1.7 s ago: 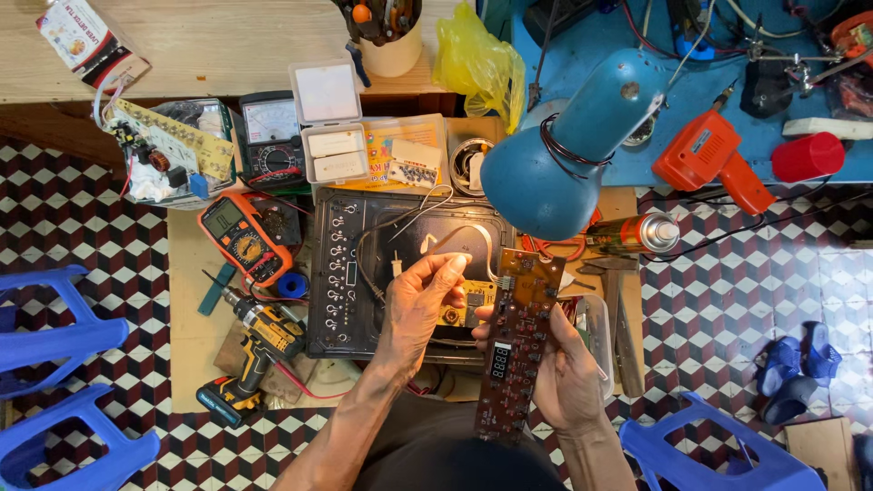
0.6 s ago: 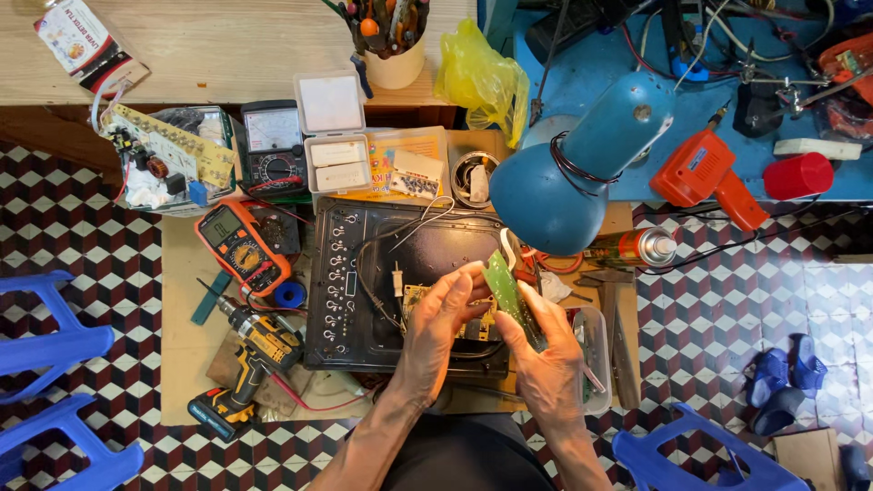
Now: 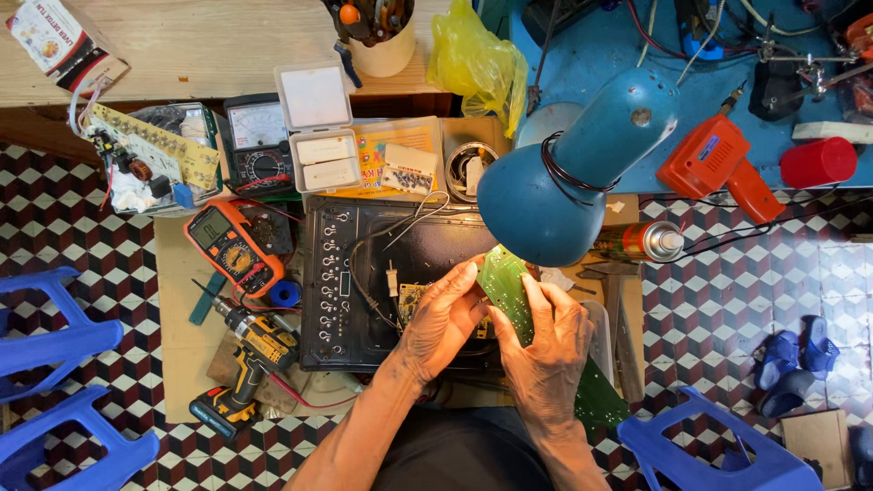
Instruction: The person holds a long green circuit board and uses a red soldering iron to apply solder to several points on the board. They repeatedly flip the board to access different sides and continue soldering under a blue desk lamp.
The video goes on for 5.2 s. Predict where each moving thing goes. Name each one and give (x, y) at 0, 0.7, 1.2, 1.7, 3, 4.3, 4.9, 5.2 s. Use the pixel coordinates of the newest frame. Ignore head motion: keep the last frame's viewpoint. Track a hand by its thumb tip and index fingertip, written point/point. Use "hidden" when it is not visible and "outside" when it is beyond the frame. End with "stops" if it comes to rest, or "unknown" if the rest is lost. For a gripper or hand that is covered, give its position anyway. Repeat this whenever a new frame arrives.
long green and brown circuit board: (548, 341) (547, 336) (546, 337) (547, 337) (533, 355) (526, 377) (567, 384) (572, 390)
left hand: (466, 269)/(492, 258) (470, 263)/(492, 259) (466, 264)/(496, 255) (464, 262)/(494, 254) (509, 272)/(513, 257) (474, 297)/(505, 255) (453, 277)/(449, 254) (450, 256)/(450, 239)
right hand: (492, 313)/(526, 276) (495, 309)/(529, 274) (494, 311)/(526, 273) (492, 311)/(525, 272) (560, 306)/(515, 299) (561, 332)/(510, 327) (615, 351)/(567, 323) (613, 357)/(569, 333)

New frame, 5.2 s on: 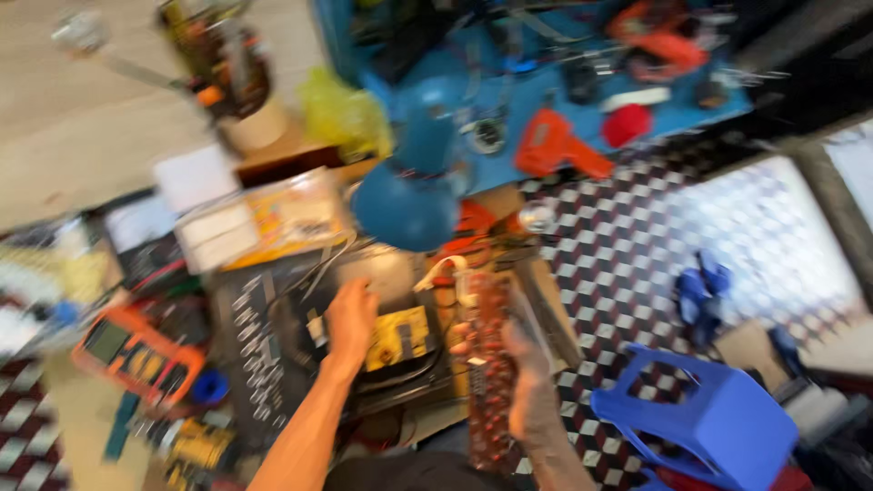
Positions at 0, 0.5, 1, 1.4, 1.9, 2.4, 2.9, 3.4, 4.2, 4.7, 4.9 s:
long green and brown circuit board: (491, 368) (492, 359) (457, 357) (445, 343) stops
left hand: (372, 294)/(368, 279) (355, 267)/(349, 268) (405, 286)/(398, 267) (370, 281)/(369, 262) (372, 272)/(360, 249) (388, 273)/(380, 251) (397, 268)/(387, 246) (396, 276)/(387, 242) (380, 285)/(380, 245) stops
right hand: (511, 326)/(477, 320) (518, 332)/(482, 320) (464, 298)/(425, 300) (444, 278)/(405, 286) (439, 275)/(402, 283) (440, 275)/(405, 285) (439, 279)/(405, 288) (444, 272)/(408, 285) (436, 279)/(403, 294) (430, 280)/(398, 299) (430, 282)/(399, 301)

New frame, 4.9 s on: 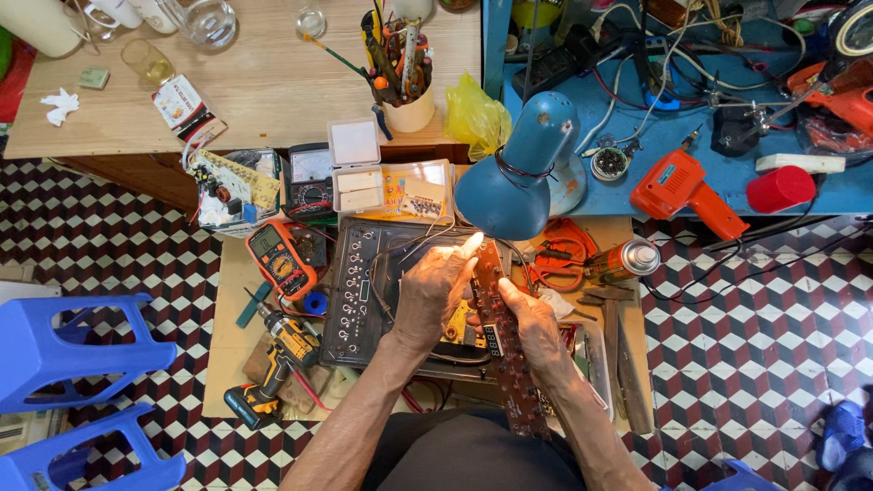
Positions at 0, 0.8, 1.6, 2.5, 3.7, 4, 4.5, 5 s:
long green and brown circuit board: (506, 338) (505, 340) (506, 339) (461, 329) (438, 282) (433, 279) (423, 273) (417, 260)
left hand: (465, 278)/(471, 242) (469, 264)/(466, 254) (475, 270)/(477, 248) (487, 263)/(495, 247) (448, 284)/(465, 261) (442, 284)/(462, 255) (433, 279)/(454, 253) (427, 270)/(449, 242)
right hand: (508, 283)/(476, 295) (508, 284)/(476, 301) (504, 286)/(481, 284) (490, 281)/(484, 266) (481, 273)/(473, 263) (474, 270)/(472, 260) (466, 267)/(468, 250) (459, 262)/(460, 247)

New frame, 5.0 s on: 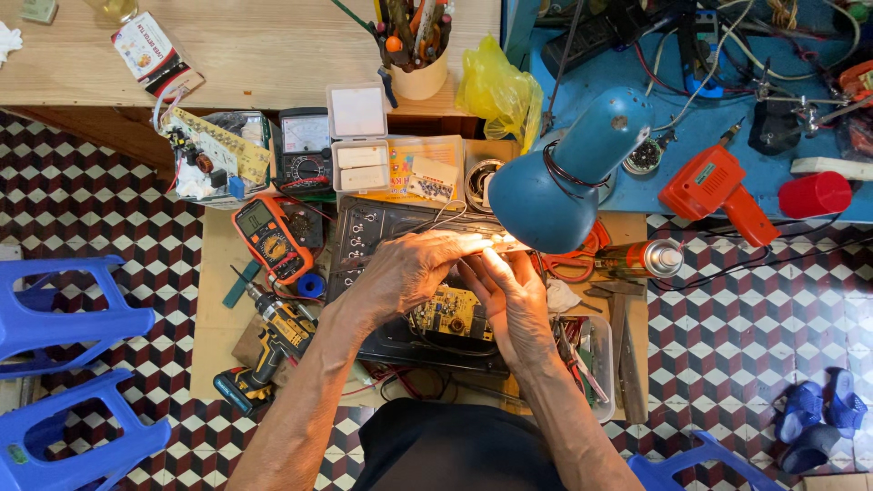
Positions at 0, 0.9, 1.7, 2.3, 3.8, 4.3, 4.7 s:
long green and brown circuit board: (443, 251) (447, 253) (452, 256) (451, 260) (486, 339) (495, 342) (495, 338)
left hand: (456, 264)/(482, 234) (457, 268)/(467, 219) (455, 270)/(465, 225) (447, 277)/(466, 234) (492, 271)/(497, 254) (500, 262)/(506, 242) (506, 256)/(508, 237)
right hand: (493, 257)/(489, 235) (498, 262)/(498, 233) (498, 261)/(496, 237) (487, 266)/(490, 240) (504, 308)/(490, 285) (515, 299)/(497, 281) (520, 290)/(499, 274)

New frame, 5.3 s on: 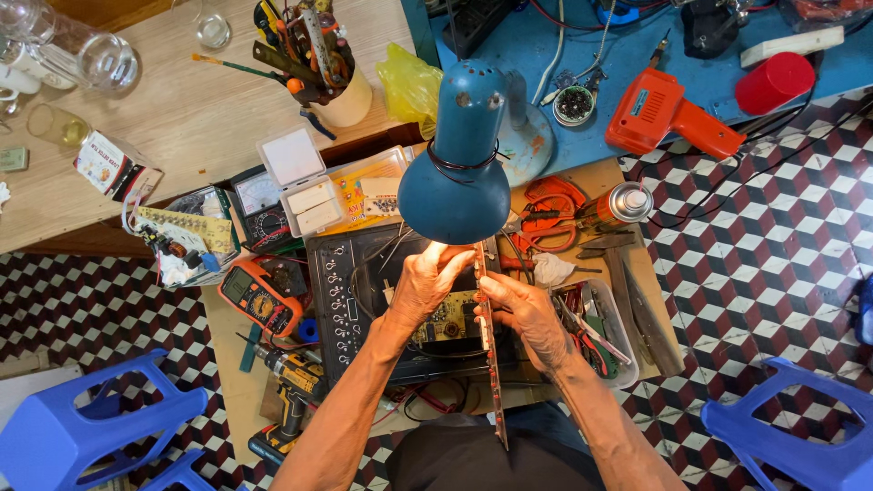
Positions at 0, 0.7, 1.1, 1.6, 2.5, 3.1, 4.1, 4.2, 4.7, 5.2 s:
long green and brown circuit board: (490, 341) (493, 343) (493, 343) (492, 343) (489, 326) (478, 324) (433, 298) (429, 300) (427, 305) (436, 298)
left hand: (467, 256)/(464, 242) (465, 260)/(469, 243) (462, 255)/(464, 242) (463, 253)/(463, 240) (468, 275)/(476, 263) (462, 271)/(471, 267) (476, 294)/(475, 269) (479, 292)/(477, 269) (479, 288)/(478, 271) (479, 304)/(469, 279)
right hand: (490, 283)/(475, 274) (490, 284)/(472, 275) (488, 285)/(473, 275) (487, 286)/(472, 275) (466, 292)/(490, 265) (456, 302)/(486, 265) (463, 309)/(474, 277) (458, 312)/(474, 273) (467, 308)/(486, 273) (472, 310)/(482, 277)

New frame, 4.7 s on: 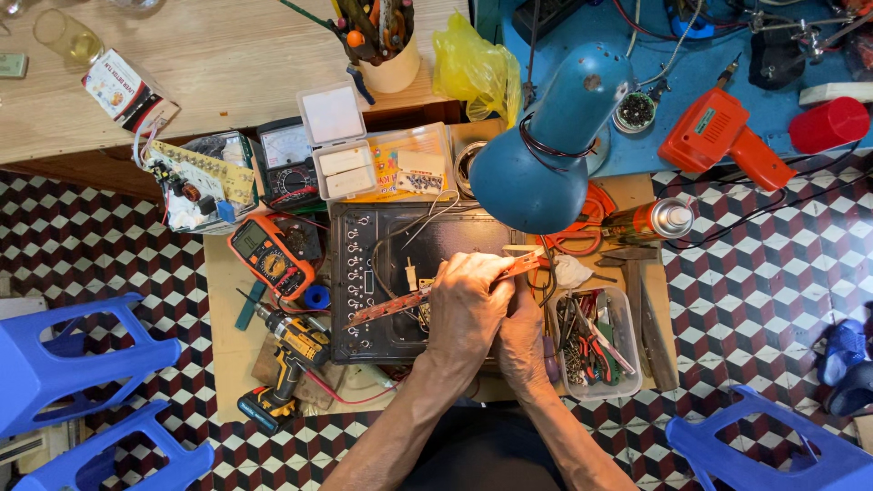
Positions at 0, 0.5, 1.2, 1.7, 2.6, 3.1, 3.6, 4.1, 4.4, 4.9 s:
long green and brown circuit board: (447, 288) (462, 282) (471, 296) (472, 298) (464, 332) (458, 289) (436, 285) (445, 301) (453, 302) (463, 305)
red soldering gun: (716, 135) (716, 135) (716, 135) (716, 135) (716, 135) (716, 135) (739, 135) (811, 162) (742, 148) (742, 161)
left hand: (510, 278)/(511, 260) (513, 294)/(509, 267) (494, 310)/(484, 269) (474, 299)/(480, 265) (432, 261)/(468, 255) (438, 244)/(467, 242) (409, 257)/(450, 255) (413, 269)/(445, 260) (424, 262)/(457, 258) (434, 259)/(469, 256)
right hand: (484, 297)/(504, 263) (492, 299)/(504, 267) (464, 316)/(488, 260) (466, 323)/(482, 268) (443, 309)/(477, 277) (744, 270)/(747, 263) (743, 166)/(766, 121) (725, 188)/(719, 188) (675, 165)/(670, 167) (674, 175)/(669, 180)

